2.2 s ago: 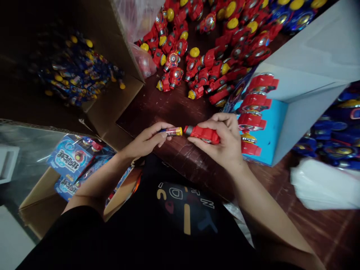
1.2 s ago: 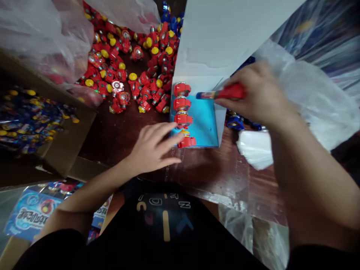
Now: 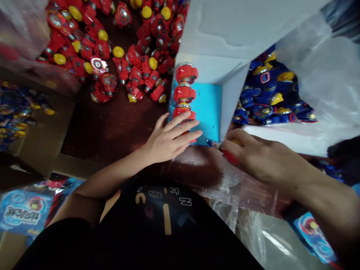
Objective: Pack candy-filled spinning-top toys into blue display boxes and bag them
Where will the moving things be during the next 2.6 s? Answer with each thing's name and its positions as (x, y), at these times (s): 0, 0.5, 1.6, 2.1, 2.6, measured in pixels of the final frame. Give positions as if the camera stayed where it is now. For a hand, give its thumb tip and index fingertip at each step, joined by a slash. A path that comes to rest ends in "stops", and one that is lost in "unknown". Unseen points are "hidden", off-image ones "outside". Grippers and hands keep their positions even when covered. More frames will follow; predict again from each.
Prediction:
red spinning-top toy: (231, 155) (227, 141) stops
red spinning-top toy: hidden hidden (124, 116) (151, 136) (188, 135)
candy tube with yellow cap: hidden hidden (108, 135) (133, 140) (162, 137)
left hand: (190, 141)/(201, 133) (117, 124)/(111, 111) (111, 138)/(116, 137) (139, 146)/(147, 140) (165, 143)/(165, 128)
right hand: (232, 147)/(222, 147) (156, 113)/(138, 101) (128, 120)/(118, 114) (147, 135)/(150, 125) (188, 127)/(187, 118)

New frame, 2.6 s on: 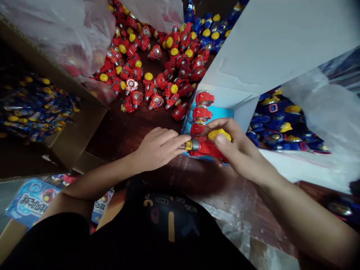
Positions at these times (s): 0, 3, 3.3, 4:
red spinning-top toy: (211, 145) (241, 139) stops
blue spinning-top toy: hidden (252, 136) (322, 147) (245, 172)
candy tube with yellow cap: hidden hidden (112, 116) (201, 160)
right hand: (212, 138)/(207, 132) (242, 141)/(252, 133) (283, 154)/(325, 129) (219, 179)/(245, 162)

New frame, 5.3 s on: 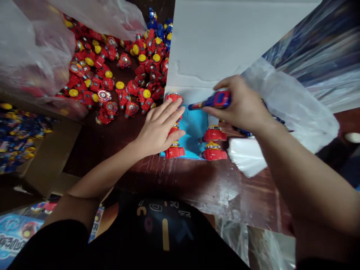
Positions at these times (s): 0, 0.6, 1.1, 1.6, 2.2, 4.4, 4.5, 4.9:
blue spinning-top toy: (217, 100) (192, 104) stops
blue spinning-top toy: hidden hidden hidden (251, 144) (192, 172) (193, 120) stops
candy tube with yellow cap: hidden hidden hidden (65, 127) (162, 167) hidden hidden hidden
blue spinning-top toy: hidden hidden hidden hidden hidden (247, 110) (272, 113) (224, 139)
candy tube with yellow cap: hidden hidden hidden hidden hidden hidden (84, 132) (185, 160)
left hand: (183, 135)/(184, 109) (113, 127)/(108, 112) (46, 144)/(43, 142) (78, 130)/(69, 123) (168, 174)/(171, 163) unknown
right hand: (203, 110)/(211, 91) (212, 106)/(220, 88) unknown

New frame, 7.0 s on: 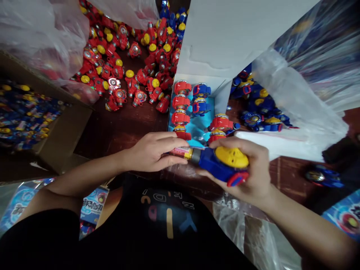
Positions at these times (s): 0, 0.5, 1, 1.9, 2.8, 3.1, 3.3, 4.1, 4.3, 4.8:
blue spinning-top toy: (224, 164) (215, 168) (222, 153) (201, 118) stops
candy tube with yellow cap: (181, 152) (179, 162) (181, 150) hidden hidden hidden hidden hidden hidden hidden
blue spinning-top toy: hidden hidden hidden hidden hidden hidden (188, 158) (198, 155) (214, 159) (220, 144)
candy tube with yellow cap: hidden hidden hidden hidden hidden (138, 146) (158, 156) (165, 157) (176, 158) (199, 144)
left hand: (189, 163)/(189, 149) (189, 165)/(179, 174) (187, 162)/(184, 135) (186, 141)/(192, 132) (43, 124)/(42, 131) (133, 147)/(136, 139) (161, 161)/(166, 155) (171, 163)/(177, 156) (179, 159)/(183, 160) (182, 141)/(187, 135)
right hand: (197, 171)/(216, 141) (209, 165)/(198, 161) (210, 166)/(217, 131) (195, 124)/(199, 116) unknown

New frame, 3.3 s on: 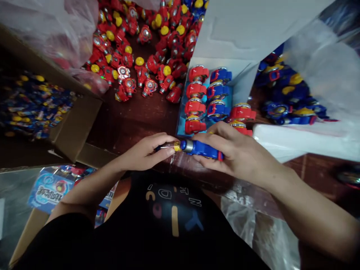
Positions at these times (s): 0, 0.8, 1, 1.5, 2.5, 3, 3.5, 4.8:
blue spinning-top toy: (202, 149) (214, 147) (233, 151) (240, 135) (213, 127) (215, 131) stops
candy tube with yellow cap: (170, 146) (178, 147) (191, 149) (216, 134) hidden hidden hidden hidden
blue spinning-top toy: hidden hidden hidden hidden hidden hidden (221, 123) (315, 51)
candy tube with yellow cap: hidden hidden hidden hidden hidden hidden (160, 118) (258, 68)
left hand: (174, 151)/(179, 146) (185, 153)/(191, 146) (195, 149)/(198, 150) (195, 131)/(201, 125) (184, 132)/(191, 120) (68, 110)/(68, 106) (155, 119)/(155, 109) (246, 65)/(248, 58)
right hand: (200, 158)/(194, 139) (230, 173)/(253, 125) (242, 183)/(269, 122) (238, 146)/(246, 119) (218, 132)/(227, 105) unknown

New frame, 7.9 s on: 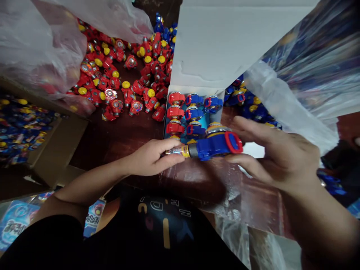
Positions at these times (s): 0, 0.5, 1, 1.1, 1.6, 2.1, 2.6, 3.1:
blue spinning-top toy: (217, 144) (240, 140) (260, 104) (231, 113) (216, 114) stops
candy tube with yellow cap: (177, 151) (200, 141) (222, 108) hidden hidden hidden hidden hidden
left hand: (187, 156)/(183, 158) (207, 148)/(205, 138) (207, 129)/(211, 116) (209, 136)/(214, 131) (213, 152)/(220, 147) (214, 153)/(220, 147) (218, 152)/(223, 148) outside
right hand: (224, 154)/(240, 118) (247, 140)/(250, 120) (255, 120)/(261, 95) (243, 122)/(242, 103) (229, 117)/(213, 114) (223, 122)/(216, 110) (222, 122)/(212, 116) (221, 136)/(220, 132)

